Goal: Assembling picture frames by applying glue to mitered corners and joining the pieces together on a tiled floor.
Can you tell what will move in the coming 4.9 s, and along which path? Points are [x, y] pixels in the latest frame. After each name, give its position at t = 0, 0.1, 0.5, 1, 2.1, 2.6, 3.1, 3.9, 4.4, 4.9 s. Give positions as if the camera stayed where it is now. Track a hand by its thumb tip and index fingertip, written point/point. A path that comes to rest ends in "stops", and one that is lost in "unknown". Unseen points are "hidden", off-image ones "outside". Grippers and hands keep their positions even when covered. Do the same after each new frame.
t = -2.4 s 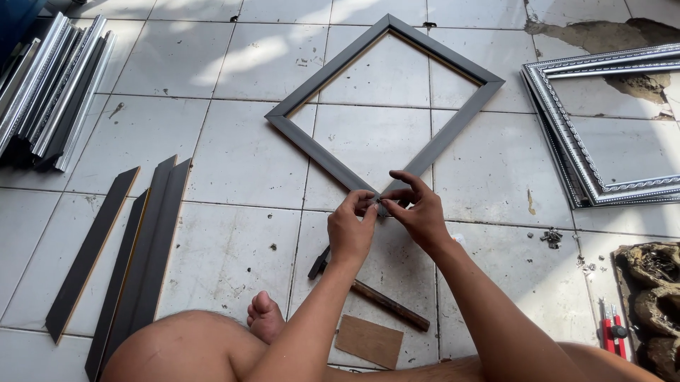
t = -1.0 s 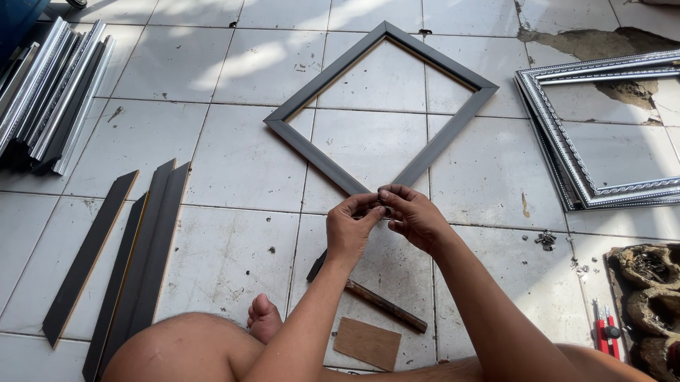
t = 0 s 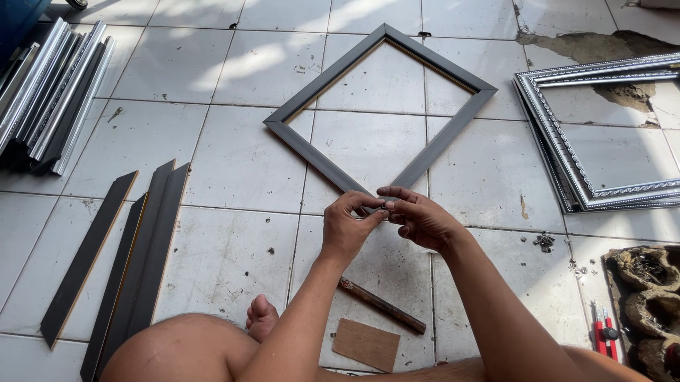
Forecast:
dark gray picture frame: [380, 117] [380, 117] [380, 117] [380, 117] [384, 117] [375, 132] [375, 132] [377, 119] stops
small wooden-handled hammer: [369, 295] [369, 295] [369, 295] [369, 295] [369, 295] [369, 295] [366, 283] [408, 218] stops
left hand: [387, 211]/[382, 203] [385, 211]/[381, 204] [387, 213]/[382, 206] [373, 242]/[376, 227] [374, 241]/[375, 213] [354, 225]/[356, 225] [364, 246]/[362, 243] [379, 253]/[380, 219] [375, 247]/[382, 220] [373, 245]/[381, 219]
right hand: [388, 204]/[381, 191] [387, 201]/[380, 189] [388, 205]/[383, 194] [389, 196]/[391, 187] [386, 206]/[383, 180] [389, 212]/[393, 223] [375, 313]/[380, 291] [422, 258]/[414, 222] [419, 259]/[408, 225] [417, 260]/[409, 223]

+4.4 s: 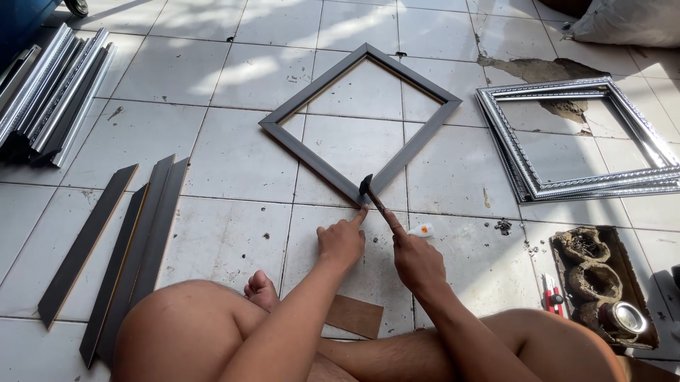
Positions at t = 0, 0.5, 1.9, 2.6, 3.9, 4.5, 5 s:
dark gray picture frame: [360, 119] [361, 119] [358, 121] [364, 113] [351, 125] [342, 118] [357, 126]
small wooden-handled hammer: [386, 212] [386, 210] [384, 216] [355, 243] [363, 256] stops
left hand: [359, 232]/[364, 209] [357, 230]/[364, 208] [354, 230]/[364, 210] [375, 168]/[369, 179] [368, 187]/[354, 189] [363, 209]/[361, 193] [365, 233]/[362, 208]
right hand: [398, 237]/[388, 208] [397, 238]/[389, 207] [395, 241]/[386, 211] [362, 240]/[368, 255] [390, 196]/[387, 201] [469, 163]/[468, 176] [550, 239]/[548, 235]

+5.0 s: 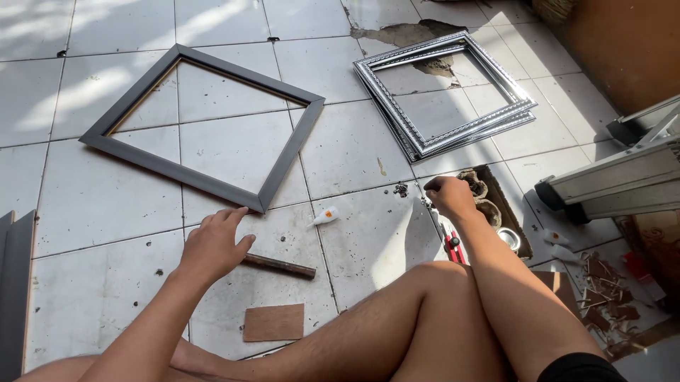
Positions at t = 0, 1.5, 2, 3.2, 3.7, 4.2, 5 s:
dark gray picture frame: [205, 124] [198, 120] [196, 118] [197, 118] [197, 118] [195, 121] [188, 121]
small wooden-handled hammer: [266, 263] [266, 263] [266, 263] [266, 263] [266, 263] [266, 263] [279, 206]
left hand: [247, 237]/[242, 211] [243, 243]/[240, 207] [244, 247]/[241, 204] [244, 247]/[240, 205] [245, 247]/[240, 205] [242, 240]/[237, 206] [235, 229]/[227, 204]
right hand: [431, 192]/[429, 188] [260, 188]/[253, 180] [256, 196]/[244, 174] [258, 197]/[256, 193] [258, 197]/[253, 193] [256, 198]/[259, 193] [300, 238]/[303, 232]

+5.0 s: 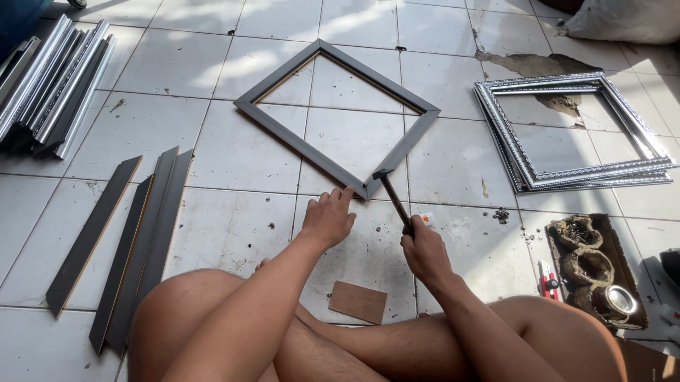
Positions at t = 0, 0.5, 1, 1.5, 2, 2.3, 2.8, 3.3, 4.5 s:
dark gray picture frame: [339, 114] [340, 118] [341, 116] [340, 117] [339, 117] [339, 117] [339, 116] [339, 119] [364, 125]
small wooden-handled hammer: [396, 203] [391, 203] [389, 198] [388, 200] [383, 206] [386, 203] [389, 203] [363, 249] [353, 263]
left hand: [351, 214]/[348, 191] [358, 227]/[365, 204] [358, 229]/[366, 203] [358, 229]/[365, 204] [357, 229]/[364, 205] [357, 228]/[364, 204] [356, 227]/[364, 202] [341, 189]/[340, 173] [348, 197]/[351, 175]
right hand: [407, 237]/[408, 232] [402, 228]/[397, 200] [395, 223]/[392, 194] [394, 223]/[390, 196] [390, 229]/[384, 203] [391, 225]/[388, 199] [392, 225]/[392, 200] [378, 242]/[385, 265] [389, 203]/[386, 198]

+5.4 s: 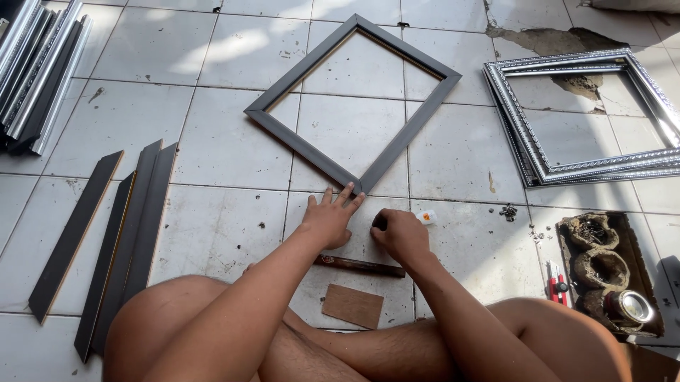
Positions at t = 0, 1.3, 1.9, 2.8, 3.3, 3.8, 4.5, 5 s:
dark gray picture frame: [354, 101] [356, 97] [354, 107] [347, 113] [351, 102] stops
small wooden-handled hammer: [346, 263] [346, 263] [346, 263] [388, 205] [389, 204] [388, 193] [381, 201] [379, 205]
left hand: [347, 232]/[360, 196] [355, 237]/[360, 195] [355, 231]/[359, 203] [349, 203]/[345, 187] [357, 222]/[362, 194] stops
right hand: [376, 232]/[377, 225] [368, 182]/[366, 151] [375, 180]/[376, 173] [402, 236]/[403, 226] [400, 234]/[396, 200] [394, 226]/[394, 192] [388, 229]/[385, 197] [386, 233]/[381, 200]

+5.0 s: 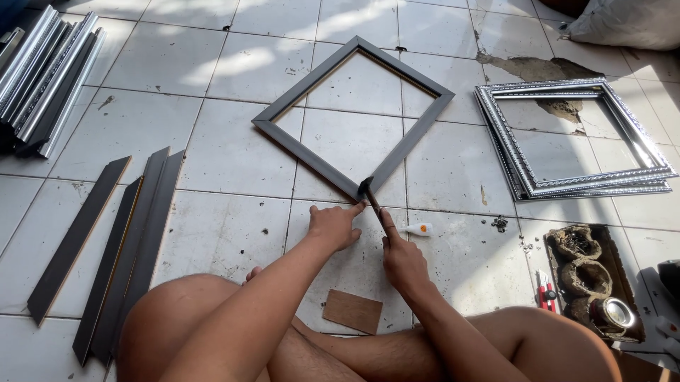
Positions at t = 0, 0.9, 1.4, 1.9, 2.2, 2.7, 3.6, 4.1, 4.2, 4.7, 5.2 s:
dark gray picture frame: [354, 116] [361, 118] [349, 139] [379, 170] [346, 167] [295, 182] [351, 186] [355, 190] [358, 191] [358, 192] [365, 190]
small wooden-handled hammer: [380, 213] [351, 251] [350, 268] stops
left hand: [356, 230]/[361, 206] [359, 193]/[357, 188] [354, 228]/[349, 207] [288, 227]/[298, 213] [346, 220]/[335, 228] [247, 210]/[278, 218] [285, 213]/[290, 223] [290, 215]/[293, 225] [291, 216]/[293, 226] [295, 218]/[293, 225] [296, 216]/[295, 226]
right hand: [386, 240]/[382, 209] [364, 246]/[367, 268] [359, 232]/[353, 249] [445, 195]/[431, 194] [404, 217]/[382, 215] [397, 238]/[379, 235] [401, 227]/[394, 223] [457, 211]/[455, 205] [471, 208]/[470, 203] [477, 207]/[471, 209] [484, 204]/[473, 211]

